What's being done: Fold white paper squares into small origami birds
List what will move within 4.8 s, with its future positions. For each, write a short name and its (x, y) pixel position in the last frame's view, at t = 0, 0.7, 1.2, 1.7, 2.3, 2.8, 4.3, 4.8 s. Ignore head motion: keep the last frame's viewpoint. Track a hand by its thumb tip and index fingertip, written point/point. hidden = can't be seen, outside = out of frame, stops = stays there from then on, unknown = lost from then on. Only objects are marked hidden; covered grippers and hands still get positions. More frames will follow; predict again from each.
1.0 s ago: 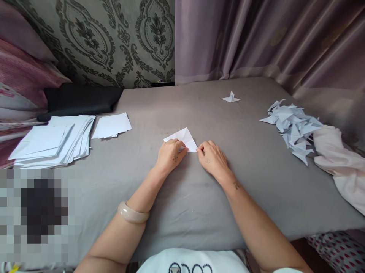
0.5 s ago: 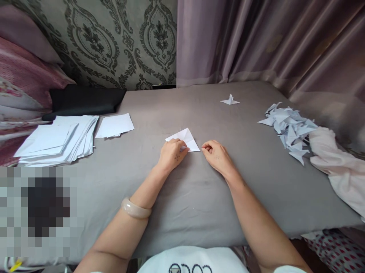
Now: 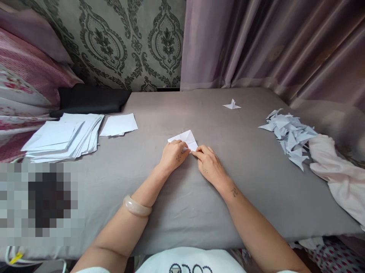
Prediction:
partly folded white paper square: (185, 140) (189, 142) (198, 143) (199, 144) (195, 143) stops
left hand: (188, 150)/(187, 150) (187, 152)/(189, 152) (180, 154)/(186, 152) (188, 158)/(188, 161) (186, 154)/(186, 155) (186, 154)/(185, 156) (185, 154)/(184, 154) (186, 152)/(184, 151)
right hand: (198, 155)/(189, 154) (200, 154)/(196, 147) (201, 156)/(196, 156) (197, 157)/(197, 158) (197, 150)/(197, 153) stops

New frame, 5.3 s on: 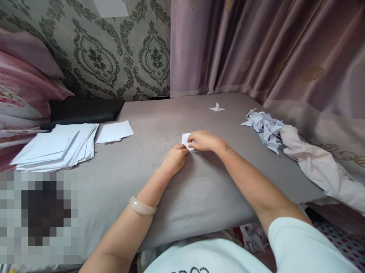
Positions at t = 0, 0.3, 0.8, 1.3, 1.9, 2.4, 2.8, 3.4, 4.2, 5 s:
left hand: (183, 153)/(191, 154) (183, 156)/(191, 154) (190, 157)/(192, 150) (192, 159)/(191, 155) (186, 155)/(191, 149) (189, 155)/(191, 148) (189, 158)/(191, 156) (183, 149)/(182, 146) (181, 151)/(180, 145) (176, 146)/(176, 143)
right hand: (191, 144)/(190, 144) (206, 145)/(203, 145) (198, 149)/(194, 147) (196, 152)/(192, 149) (198, 149)/(195, 149) (195, 150)/(195, 142) (193, 154)/(190, 146) (199, 154)/(191, 145) (196, 158)/(187, 151) (190, 161)/(183, 152)

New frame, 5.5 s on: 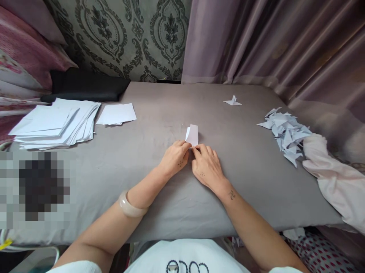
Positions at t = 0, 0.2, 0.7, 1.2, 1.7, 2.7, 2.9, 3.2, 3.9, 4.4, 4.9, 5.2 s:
partly folded white paper square: (192, 136) (193, 137) (191, 138) (196, 135) (191, 138) (184, 142) stops
left hand: (185, 151)/(191, 150) (186, 153)/(191, 152) (178, 151)/(183, 155) (180, 150)/(192, 144) (187, 150)/(192, 151) (189, 154)/(188, 158) (189, 153)/(187, 157) (190, 151)/(187, 156) (178, 161)/(185, 157) (190, 149)/(187, 153) stops
right hand: (197, 159)/(192, 148) (199, 158)/(194, 148) (201, 156)/(195, 148) (200, 145)/(200, 144) (202, 142)/(200, 137) (197, 157)/(196, 156) (199, 155)/(197, 158) (199, 154)/(197, 156) (199, 154)/(198, 158) (201, 153)/(199, 157) (201, 152)/(198, 156) (204, 155)/(199, 155)

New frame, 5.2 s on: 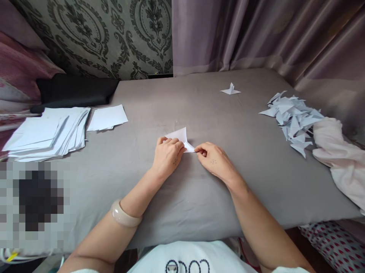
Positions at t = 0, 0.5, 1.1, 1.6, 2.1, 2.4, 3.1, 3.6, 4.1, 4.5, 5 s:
partly folded white paper square: (180, 139) (180, 139) (181, 139) (181, 139) (181, 139) (179, 138) (179, 139) (181, 139) (191, 136) (191, 138) (188, 136)
left hand: (185, 147)/(182, 151) (184, 147)/(182, 151) (184, 147)/(182, 151) (184, 147)/(182, 150) (184, 147)/(182, 150) (184, 147)/(182, 149) (175, 146)/(178, 143) (175, 150)/(180, 150) (174, 152)/(180, 149) (180, 154)/(180, 156) (178, 149)/(180, 152)
right hand: (200, 153)/(195, 153) (199, 151)/(196, 154) (198, 150)/(197, 153) (199, 149)/(201, 149) (200, 150)/(198, 150) (194, 155)/(185, 154) (193, 159)/(180, 151) (196, 153)/(193, 148) (194, 150)/(189, 148) (191, 152)/(190, 152) (190, 144)/(194, 152)

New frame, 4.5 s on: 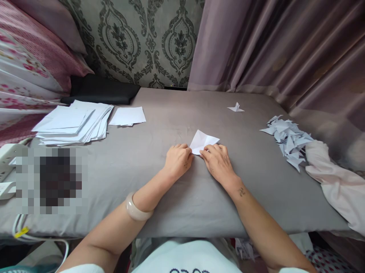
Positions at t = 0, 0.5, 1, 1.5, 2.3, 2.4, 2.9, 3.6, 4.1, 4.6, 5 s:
left hand: (192, 155)/(191, 157) (190, 150)/(190, 154) (188, 150)/(189, 151) (188, 150)/(189, 151) (184, 150)/(186, 149) (182, 150)/(186, 148) (192, 154)/(199, 155) (191, 157)/(200, 153) (194, 157)/(201, 152) (191, 159)/(201, 154) (190, 159)/(200, 152)
right hand: (202, 155)/(200, 155) (202, 147)/(204, 155) (202, 146)/(201, 150) (202, 146)/(201, 149) (202, 147)/(201, 148) (202, 147)/(201, 148) (201, 147)/(200, 148) (212, 153)/(207, 150) (207, 154)/(203, 147) (207, 156)/(200, 150) (209, 158)/(201, 151)

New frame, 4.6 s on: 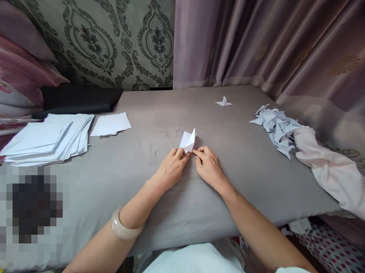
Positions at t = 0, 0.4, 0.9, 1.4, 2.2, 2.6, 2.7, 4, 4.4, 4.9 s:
left hand: (182, 162)/(191, 154) (180, 162)/(190, 153) (179, 163)/(189, 158) (181, 158)/(182, 158) (181, 150)/(179, 148) (179, 152)/(177, 148) (179, 152)/(177, 148) (184, 153)/(186, 155) (182, 149)/(183, 150) (188, 150)/(184, 141)
right hand: (198, 157)/(191, 151) (199, 158)/(191, 151) (200, 158)/(190, 151) (197, 158)/(191, 155) (198, 159)/(188, 150) (195, 161)/(185, 153) (193, 162)/(185, 153) (202, 155)/(194, 151) (195, 152)/(191, 145) (199, 145)/(196, 146)

